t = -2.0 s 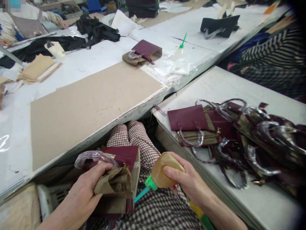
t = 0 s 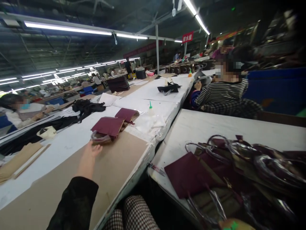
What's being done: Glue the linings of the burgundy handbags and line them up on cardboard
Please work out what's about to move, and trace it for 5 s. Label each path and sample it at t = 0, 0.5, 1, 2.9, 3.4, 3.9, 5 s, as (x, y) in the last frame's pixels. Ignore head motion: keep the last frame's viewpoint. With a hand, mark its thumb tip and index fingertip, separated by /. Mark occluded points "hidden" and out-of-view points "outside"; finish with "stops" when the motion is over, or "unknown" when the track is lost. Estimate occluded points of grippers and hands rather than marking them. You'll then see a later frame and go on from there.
burgundy handbag with olive lining: (194, 181) (194, 181) (197, 184) outside outside outside outside

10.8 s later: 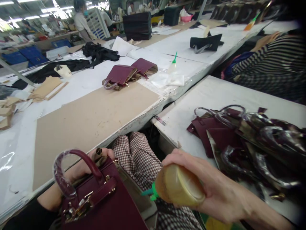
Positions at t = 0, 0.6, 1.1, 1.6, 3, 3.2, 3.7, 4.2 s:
amber glue bottle with green nozzle: (177, 186) (180, 188) (181, 189) (173, 158) (159, 165) (161, 165) (161, 167) (169, 182)
burgundy handbag with olive lining: (108, 199) (101, 208) (96, 215) (121, 189) (114, 195) (114, 197) (115, 197) (116, 199)
right hand: (176, 197)/(165, 170) (177, 204)/(166, 173) (176, 201)/(168, 169) (170, 160)/(172, 146) (156, 170)/(154, 156) (158, 165)/(157, 156) (158, 164)/(158, 161) (167, 177)/(163, 176)

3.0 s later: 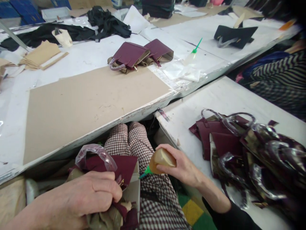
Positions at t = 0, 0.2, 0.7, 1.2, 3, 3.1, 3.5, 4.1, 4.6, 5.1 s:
amber glue bottle with green nozzle: (161, 162) (163, 161) (163, 164) (172, 183) hidden hidden outside (226, 222) (203, 174) (178, 160)
burgundy handbag with olive lining: (112, 188) (112, 190) (113, 190) (113, 192) (118, 212) (117, 222) outside (145, 197) (111, 188) (81, 180)
left hand: (111, 208)/(110, 223) (110, 210)/(107, 227) (106, 206)/(107, 221) (107, 209)/(101, 221) (81, 202)/(83, 173) (84, 211)/(88, 179) (88, 229)/(78, 175) (128, 183)/(140, 184) unknown
right hand: (157, 167)/(156, 152) (160, 162)/(159, 152) (160, 160)/(159, 157) (172, 178)/(165, 174) unknown

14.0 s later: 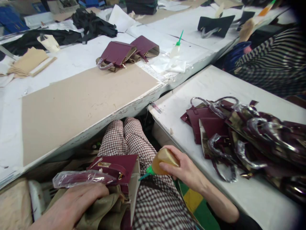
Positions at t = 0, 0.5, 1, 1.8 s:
amber glue bottle with green nozzle: (164, 162) (167, 159) (164, 162) (170, 179)
right hand: (160, 163)/(161, 152) (166, 155)/(164, 155) (161, 158)/(160, 156) (169, 172)/(162, 172)

